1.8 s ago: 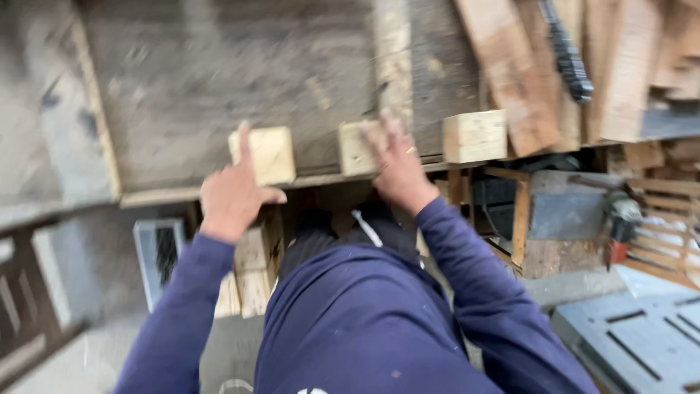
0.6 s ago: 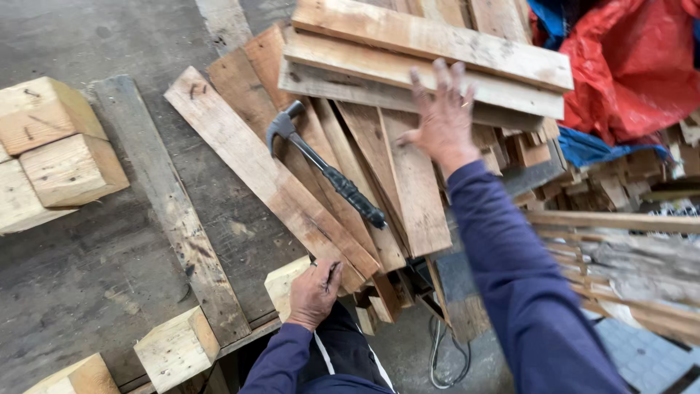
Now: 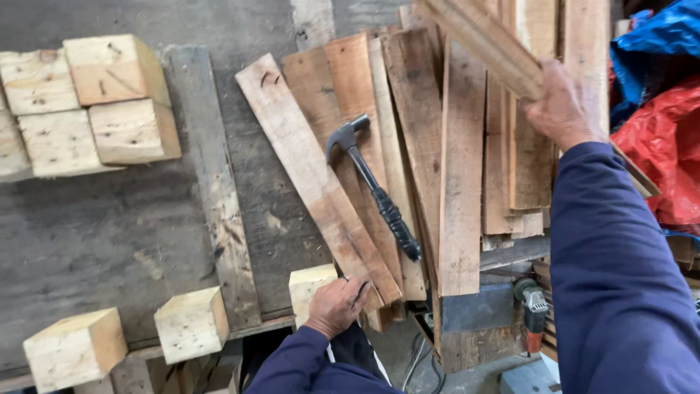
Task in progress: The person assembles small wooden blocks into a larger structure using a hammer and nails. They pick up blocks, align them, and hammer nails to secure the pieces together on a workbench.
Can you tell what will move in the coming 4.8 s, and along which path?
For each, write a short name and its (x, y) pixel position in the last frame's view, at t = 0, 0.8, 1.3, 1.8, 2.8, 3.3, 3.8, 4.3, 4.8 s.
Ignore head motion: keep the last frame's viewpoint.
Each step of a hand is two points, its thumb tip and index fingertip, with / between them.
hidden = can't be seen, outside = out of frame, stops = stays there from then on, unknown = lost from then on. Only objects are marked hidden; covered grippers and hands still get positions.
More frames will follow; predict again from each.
pale cracked wooden plank: (525, 79) (425, 141) (365, 234) (180, 329) (192, 324) (200, 308) (211, 304) (194, 314) (190, 316)
stacked orange-brown planks: (514, 49) (421, 150) (329, 249) stops
bunch of dark nails: (359, 292) hidden hidden hidden hidden hidden (123, 328) (212, 305) (293, 284)
left hand: (369, 288)/(367, 282) (377, 204)/(367, 173) (300, 250)/(287, 202) (130, 389)/(100, 321) (214, 329)/(182, 278) (149, 329)/(111, 321) (175, 347)/(136, 316) (210, 349)/(171, 287) (314, 316)/(306, 266)
right hand: (515, 100)/(533, 57) (430, 191)/(435, 130) (366, 256)/(364, 218) (208, 368)/(185, 326) (340, 300)/(350, 284) (366, 272)/(367, 273) (342, 294)/(349, 282) (342, 304)/(349, 282) (300, 314)/(347, 293)

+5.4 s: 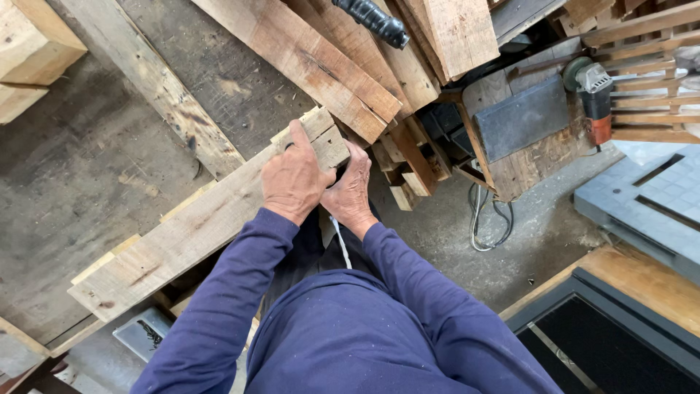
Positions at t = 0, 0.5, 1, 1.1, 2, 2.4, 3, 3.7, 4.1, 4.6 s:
claw hammer with black grip: (359, 11) (359, 11) (359, 11) (359, 11) outside (351, 117) (377, 219) (394, 216) (391, 211) (381, 208)
bunch of dark nails: (289, 147) (275, 150) (262, 153) (259, 167) (280, 135) (271, 136) (280, 176) (314, 152) (316, 151) (279, 137)
left hand: (331, 172)/(288, 120) (332, 171)/(290, 122) (283, 137)/(275, 138) (245, 142)/(255, 143) (288, 128)/(284, 125) (283, 131)/(280, 118) (273, 150)/(279, 149) (333, 153)/(330, 145) (334, 156)/(333, 149) (286, 131)/(287, 124)
right hand: (306, 176)/(344, 134) (308, 174)/(345, 134) (351, 175)/(360, 139) (373, 138)/(371, 116) (299, 34)/(302, 21) (354, 170)/(361, 160) (359, 254)/(364, 249) (387, 256)/(386, 249) (388, 250)/(384, 244) (378, 239)/(382, 246)

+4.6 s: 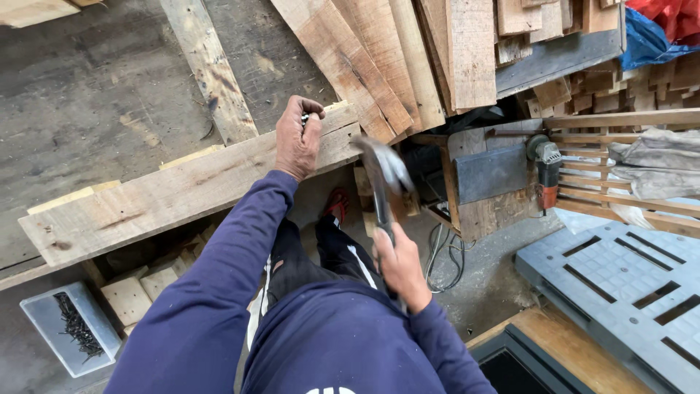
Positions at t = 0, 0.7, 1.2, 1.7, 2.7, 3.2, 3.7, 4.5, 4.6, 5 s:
claw hammer with black grip: (382, 208) (503, 187) (422, 182) (380, 200) (380, 188) (497, 181) (582, 221) (358, 179) (373, 171) (374, 167)
bunch of dark nails: (305, 118) (297, 110) (292, 105) (290, 104) (307, 119) (286, 114) (267, 109) (263, 106) (263, 106) (263, 41)
left hand: (313, 114)/(316, 109) (303, 96)/(303, 78) (299, 94)/(301, 84) (307, 90)/(306, 98) (326, 120)/(323, 112) (298, 106)/(300, 103) (275, 99)/(282, 104) (270, 92)/(275, 97) (270, 91)/(275, 96) (273, 14)/(275, 40)
right hand: (374, 236)/(375, 245) (462, 245)/(435, 237) (404, 221)/(399, 223) (377, 227)/(378, 238) (377, 225)/(379, 229) (427, 244)/(420, 211) (528, 244)/(479, 205) (359, 205)/(357, 219) (366, 206)/(360, 213) (378, 195)/(373, 204)

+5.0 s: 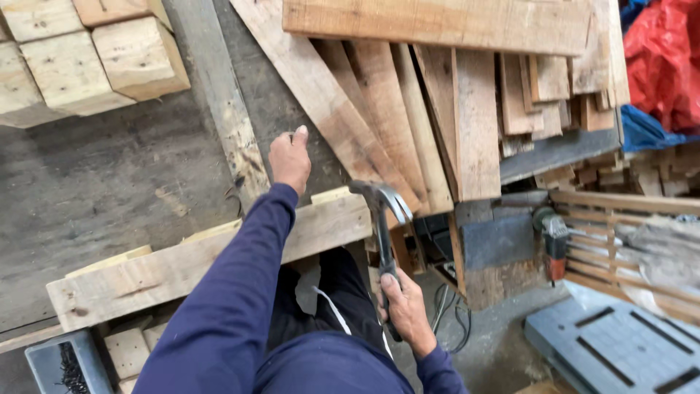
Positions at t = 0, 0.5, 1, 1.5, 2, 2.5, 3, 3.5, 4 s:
claw hammer with black grip: (384, 250) (448, 206) (425, 189) (352, 129) (350, 142) stops
pale cracked wooden plank: (210, 260) (210, 260) (210, 260) (223, 254) (236, 243) (229, 250) (230, 254) (228, 256) (217, 259)
stacked orange-brown planks: (435, 22) (435, 22) outside (424, 56) stops
long two-tone pinkish plank: (319, 93) (356, 89) (405, 52) (397, 98) stops
pale wooden block: (212, 231) (212, 231) (212, 231) (212, 231) (217, 229) (211, 232) (217, 233) (220, 231) (236, 220)
bunch of dark nails: (292, 136) (336, 109) (330, 69) (276, 131) (223, 194) (170, 257) (200, 254) (203, 255) (206, 340)
left hand: (303, 116)/(302, 133) (354, 93)/(344, 100) (374, 62)/(360, 65) (198, 261)/(211, 258) (95, 303)/(49, 312) (210, 291)/(177, 235) (232, 278)/(203, 229) (233, 277)/(203, 230) (204, 316)/(208, 310)
right hand: (387, 275)/(381, 282) (447, 230)/(439, 235) (422, 220)/(421, 223) (375, 156)/(376, 131) (269, 285)/(275, 244) (235, 269)/(220, 228) (233, 269)/(221, 223) (235, 266)/(222, 225) (271, 271)/(279, 239)

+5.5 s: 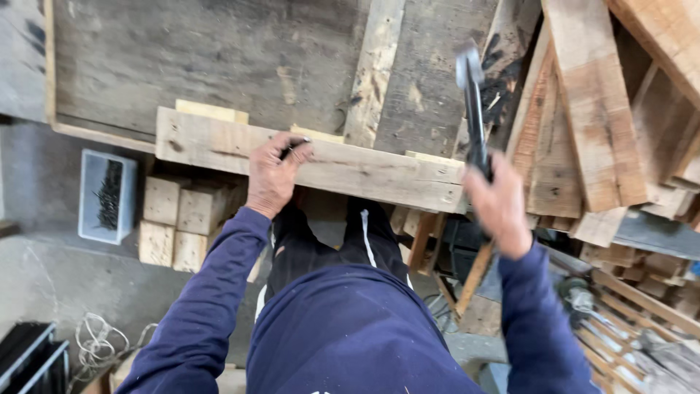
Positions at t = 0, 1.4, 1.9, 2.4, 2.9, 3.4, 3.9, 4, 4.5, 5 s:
claw hammer with black grip: (477, 142) (348, 234) (373, 244) (379, 258) (374, 233) (379, 218) (375, 220) (436, 198) (382, 202) (345, 184)
bunch of dark nails: (291, 148) (315, 136) (288, 113) (298, 112) (288, 106) (285, 105) (282, 107) (280, 107) (286, 101) (264, 107)
left hand: (311, 147)/(307, 143) (338, 157)/(341, 147) (301, 104)/(301, 104) (308, 104)/(305, 104) (299, 92)/(297, 96) (293, 89)/(293, 96) (286, 94)/(284, 90) (285, 95)/(281, 87) (291, 88)/(293, 86) (272, 96)/(273, 99)
right hand: (468, 174)/(472, 165) (340, 258)/(339, 266) (354, 278)/(351, 280) (381, 285)/(392, 282) (368, 257)/(369, 264) (379, 240)/(381, 254) (367, 235)/(369, 245) (420, 238)/(409, 236) (377, 231)/(374, 241) (353, 188)/(349, 203)

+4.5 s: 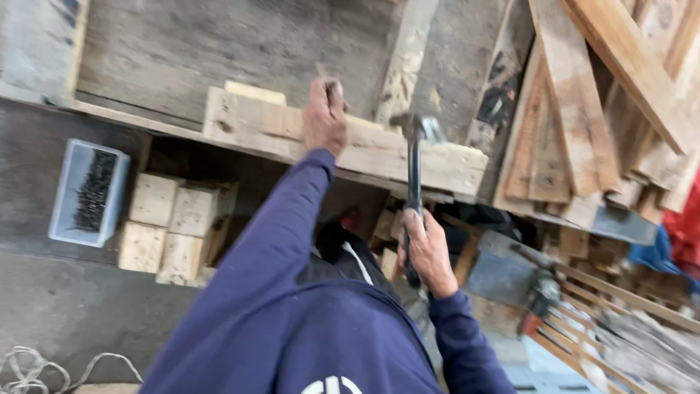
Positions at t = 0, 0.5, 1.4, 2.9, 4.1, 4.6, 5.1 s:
claw hammer with black grip: (415, 188) (395, 167) (383, 189) (394, 253) (373, 223) (370, 223) (395, 106)
bunch of dark nails: (330, 93) (311, 97) (317, 101) (312, 97) (311, 96) (314, 95) (307, 97)
left hand: (339, 80)/(338, 80) (322, 87)/(320, 90) (338, 96)/(333, 104) (321, 89)/(320, 86) (317, 86)/(314, 83) (321, 89)/(319, 88) (322, 90)/(319, 91)
right hand: (409, 216)/(403, 227) (401, 171)/(390, 188) (364, 220)/(363, 220) (365, 270)/(368, 263) (368, 244)/(368, 252) (360, 250)/(356, 263) (403, 147)/(421, 132)

